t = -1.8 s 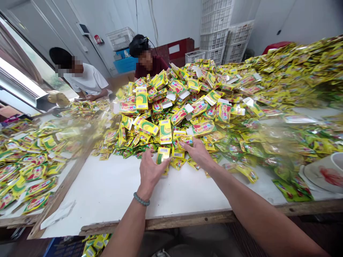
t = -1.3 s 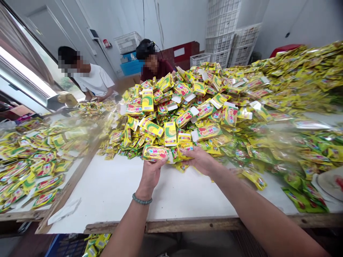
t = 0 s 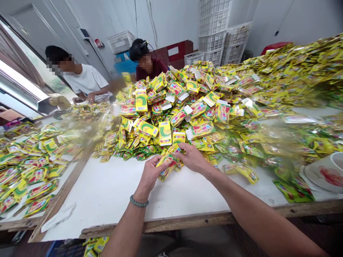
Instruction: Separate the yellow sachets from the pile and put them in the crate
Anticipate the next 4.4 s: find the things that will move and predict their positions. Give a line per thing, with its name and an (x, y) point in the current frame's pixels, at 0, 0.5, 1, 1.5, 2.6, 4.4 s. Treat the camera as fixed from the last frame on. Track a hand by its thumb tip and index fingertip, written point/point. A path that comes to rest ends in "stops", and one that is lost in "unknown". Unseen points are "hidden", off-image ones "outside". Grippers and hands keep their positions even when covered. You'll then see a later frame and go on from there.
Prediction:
yellow printed carton: (167, 165) (165, 161) (166, 159) (165, 158) (166, 169) hidden
yellow printed carton: (179, 138) (179, 138) (179, 138) (179, 138) (179, 138) (164, 170)
left hand: (170, 162)/(169, 159) (169, 159)/(166, 154) (166, 156)/(162, 149) (167, 159)/(158, 147) (167, 160)/(161, 152) (124, 183)/(124, 183)
right hand: (174, 152)/(178, 155) (171, 150)/(171, 153) (171, 151)/(171, 145) (168, 153)/(166, 145) (169, 157)/(168, 155) (164, 168)/(162, 159)

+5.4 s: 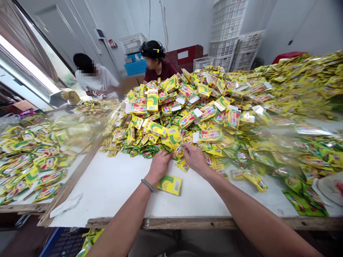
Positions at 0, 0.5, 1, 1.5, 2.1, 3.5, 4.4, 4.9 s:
yellow printed carton: (169, 185) (169, 185) (169, 185) (169, 185) (170, 188) (171, 163) (173, 164) (174, 166)
small yellow sachet: (179, 151) (183, 149) (173, 152) (173, 153) (180, 150) hidden (193, 145) (190, 144)
left hand: (170, 157)/(173, 155) (167, 160)/(172, 158) (169, 158)/(165, 149) (172, 160)/(166, 152) (169, 198)/(173, 182) (173, 166)/(170, 153) (175, 161)/(175, 154) (175, 160)/(176, 156)
right hand: (184, 150)/(178, 145) (187, 146)/(185, 142) (178, 150)/(179, 146) (171, 158)/(173, 152) (179, 150)/(183, 148) (182, 167)/(180, 167) (194, 139)/(197, 136) (192, 139)/(195, 137)

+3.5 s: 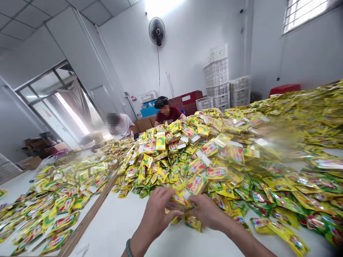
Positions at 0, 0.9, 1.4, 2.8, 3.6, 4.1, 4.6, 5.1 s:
yellow printed carton: (177, 206) (179, 208) (182, 210) (179, 212) (179, 216) (181, 216) (176, 207) (177, 211)
small yellow sachet: hidden (199, 185) (196, 184) (185, 189) (183, 197) (182, 199) hidden hidden
left hand: (181, 210)/(177, 194) (182, 204)/(183, 195) (183, 203)/(184, 197) (182, 204)/(182, 196) (186, 206)/(187, 200) (187, 205)/(186, 196) (177, 197)/(175, 188) (180, 200)/(176, 195)
right hand: (192, 212)/(189, 212) (199, 178)/(202, 174) (196, 179)/(200, 176) (185, 195)/(186, 187) (189, 196)/(185, 191) (182, 201)/(180, 191) (181, 198)/(181, 195) (181, 196)/(180, 197)

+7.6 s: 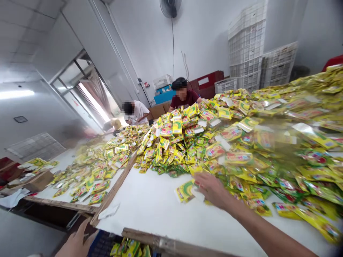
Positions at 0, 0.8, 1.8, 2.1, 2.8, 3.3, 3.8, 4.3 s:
yellow printed carton: (186, 191) (188, 183) (173, 188) (197, 192) stops
left hand: (97, 225)/(96, 217) (185, 192)/(185, 180) (173, 179)/(171, 176) (208, 180)/(205, 185) (197, 177)/(200, 173) (195, 172)/(201, 172) (197, 177)/(198, 178) (198, 192)/(194, 179)
right hand: (198, 184)/(191, 177) (202, 183)/(202, 181) (207, 178)/(205, 179) (218, 166)/(213, 168) (220, 170)/(211, 166) (216, 166)/(216, 162) (217, 166)/(218, 164) (213, 168)/(213, 167)

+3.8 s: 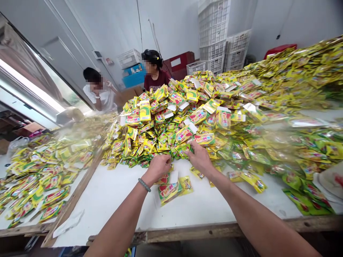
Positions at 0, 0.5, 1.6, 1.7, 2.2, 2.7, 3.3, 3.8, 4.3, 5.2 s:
yellow printed carton: (163, 179) (163, 179) (163, 179) (163, 179) (158, 187) (157, 188) (166, 177) (167, 177) (163, 175) (160, 168)
small yellow sachet: (185, 151) (183, 154) (171, 159) (172, 160) (179, 158) (183, 156) (180, 160) (174, 159) (169, 159) hidden
left hand: (170, 164)/(171, 165) (171, 178)/(168, 166) (170, 161)/(162, 160) (171, 163)/(163, 162) (165, 201)/(165, 171) (168, 181)/(160, 175) (171, 168)/(167, 164) (172, 168)/(170, 163) (167, 164)/(166, 161) (167, 164)/(160, 155)
right hand: (186, 151)/(187, 149) (183, 154)/(183, 152) (172, 159)/(176, 159) (171, 159)/(174, 157) (176, 157)/(177, 156) (178, 152)/(179, 152) (179, 160)/(178, 155) (176, 160)/(176, 156) (172, 161)/(171, 159) (167, 162)/(171, 156)

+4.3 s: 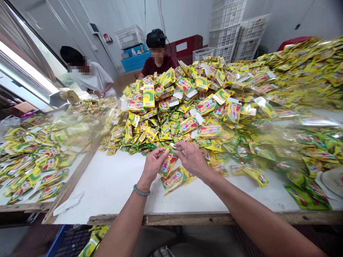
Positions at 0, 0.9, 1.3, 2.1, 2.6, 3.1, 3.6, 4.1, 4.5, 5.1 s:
yellow printed carton: (168, 163) (165, 156) (167, 161) (165, 164) (151, 176) outside hidden hidden hidden hidden
yellow printed carton: (173, 181) (173, 181) (173, 181) (173, 181) (173, 181) (173, 180) (168, 157) (159, 163) (154, 163) (159, 167)
small yellow sachet: hidden hidden hidden hidden hidden hidden hidden hidden (167, 131) (182, 145)
left hand: (170, 153)/(169, 150) (170, 152)/(163, 143) (171, 154)/(165, 148) (168, 154)/(163, 148) (166, 158)/(163, 147) (50, 253)/(47, 229) (162, 156)/(160, 156) (163, 156)/(156, 152) (158, 158)/(152, 149) (165, 164)/(160, 157)
right hand: (175, 150)/(174, 148) (171, 151)/(174, 145) (172, 151)/(172, 148) (173, 154)/(168, 153) (167, 159)/(162, 154) (171, 188)/(166, 166) (166, 164)/(173, 154) (173, 142)/(169, 138) (170, 130)/(166, 127) (182, 141)/(183, 138)

